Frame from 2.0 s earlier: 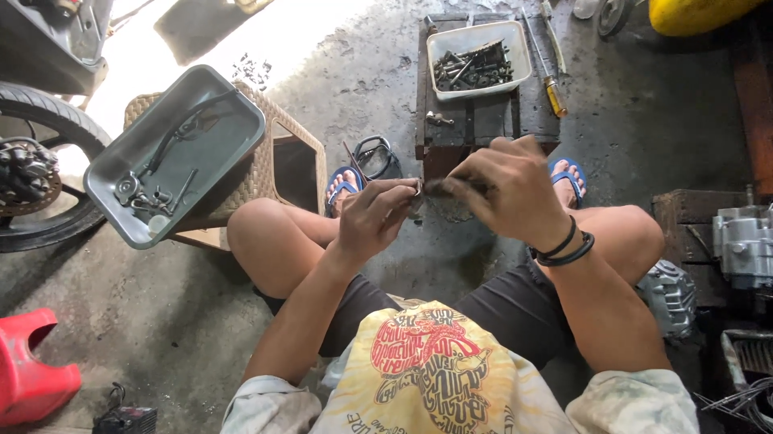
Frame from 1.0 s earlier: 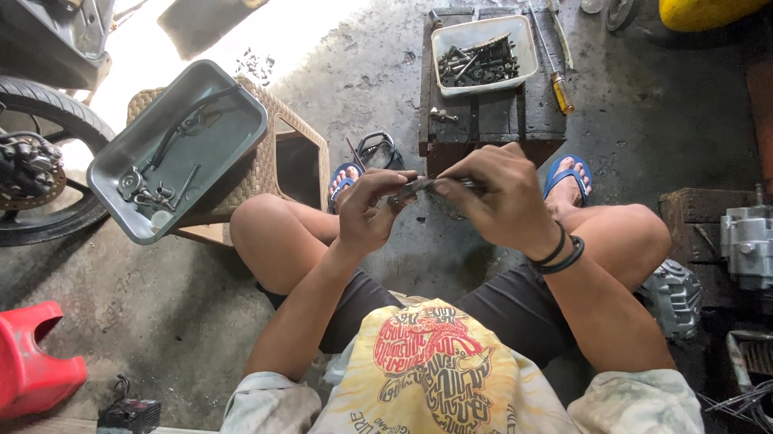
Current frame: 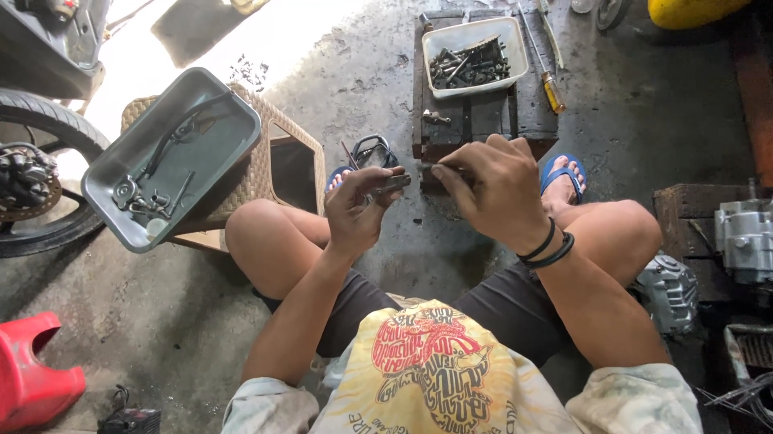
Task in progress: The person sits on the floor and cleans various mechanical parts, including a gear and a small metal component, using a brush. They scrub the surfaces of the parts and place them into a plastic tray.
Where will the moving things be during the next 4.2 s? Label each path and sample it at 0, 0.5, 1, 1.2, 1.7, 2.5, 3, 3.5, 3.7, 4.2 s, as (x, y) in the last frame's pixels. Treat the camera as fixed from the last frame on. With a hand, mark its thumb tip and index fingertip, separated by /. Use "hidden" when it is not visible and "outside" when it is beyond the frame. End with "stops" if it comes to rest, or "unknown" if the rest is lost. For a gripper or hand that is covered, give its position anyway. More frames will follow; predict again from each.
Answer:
small dark cleaning brush: (449, 170) (440, 175) (439, 177) (441, 186) (448, 186) (451, 183) (454, 178) (454, 166) (450, 178) (448, 177)
right hand: (441, 164)/(441, 164) (432, 169)/(437, 171) (437, 167)/(438, 172) (427, 180)/(428, 185) (429, 182)/(430, 185) (434, 180)/(436, 190) (438, 171)/(443, 184) (447, 158)/(449, 163) (428, 173)/(433, 182) (427, 173)/(431, 181)

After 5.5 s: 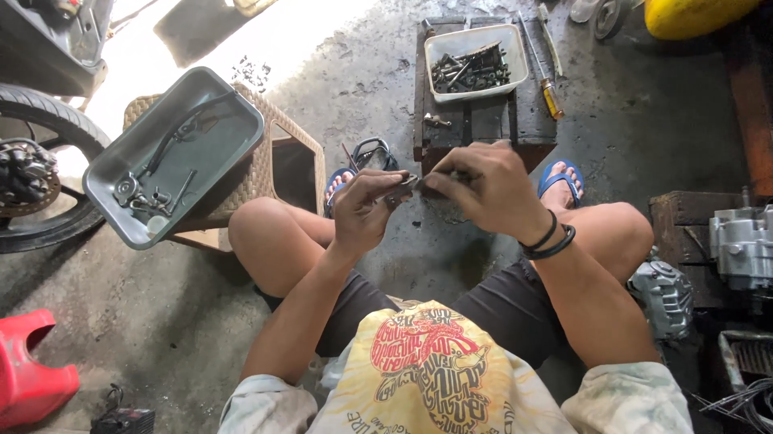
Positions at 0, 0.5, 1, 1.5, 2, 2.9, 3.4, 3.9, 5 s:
small dark cleaning brush: (452, 177) (458, 171) (451, 163) (452, 165) (452, 177) (456, 161) (460, 165) (456, 163) (438, 185)
left hand: (404, 191)/(399, 177) (404, 191)/(397, 177) (403, 191)/(397, 175) (400, 190)/(397, 175) (405, 191)/(399, 178) (405, 191)/(398, 177) (396, 187)/(390, 164) (382, 184)/(399, 167) (385, 180)/(402, 168)
right hand: (428, 173)/(432, 179) (440, 166)/(443, 171) (451, 157)/(454, 161) (448, 160)/(454, 163) (434, 168)/(441, 176) (450, 159)/(455, 157) (455, 160)/(456, 166) (451, 157)/(450, 158) (427, 183)/(426, 177)

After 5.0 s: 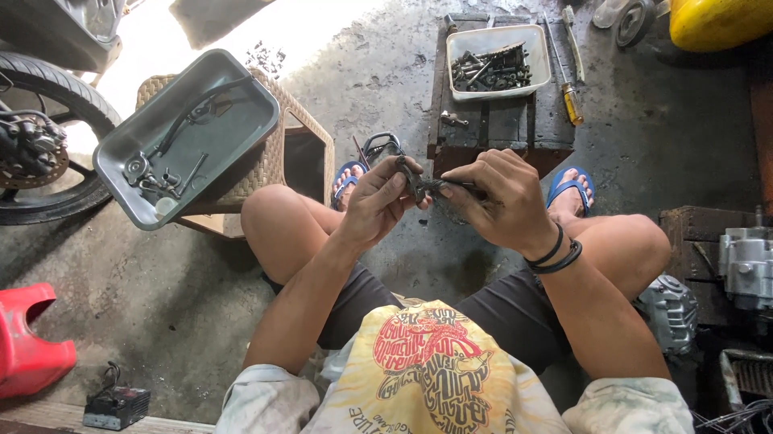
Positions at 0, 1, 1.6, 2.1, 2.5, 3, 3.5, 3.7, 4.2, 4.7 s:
small metal lever part: (411, 180) (419, 172) (436, 173) (442, 177) (441, 177) (442, 176) (438, 172) (439, 173) (441, 172) (435, 164)
small dark cleaning brush: (457, 184) (457, 180) (475, 165) (477, 171) (468, 179) (468, 177) (465, 177) (470, 173) (477, 169) (460, 171)
left hand: (399, 176)/(418, 165) (428, 192)/(428, 166) (434, 187)/(434, 169) (433, 183)/(436, 173) (432, 187)/(434, 176) (433, 186)/(435, 174) (430, 182)/(432, 169) (430, 183)/(432, 170) (431, 182)/(432, 170) (425, 176)/(424, 166)
right hand: (445, 182)/(444, 176) (447, 174)/(449, 173) (474, 164)/(473, 159) (472, 166)/(473, 164) (459, 174)/(461, 170) (459, 171)/(461, 170) (454, 171)/(457, 172) (462, 165)/(463, 165) (470, 159)/(473, 160) (448, 165)/(453, 166)

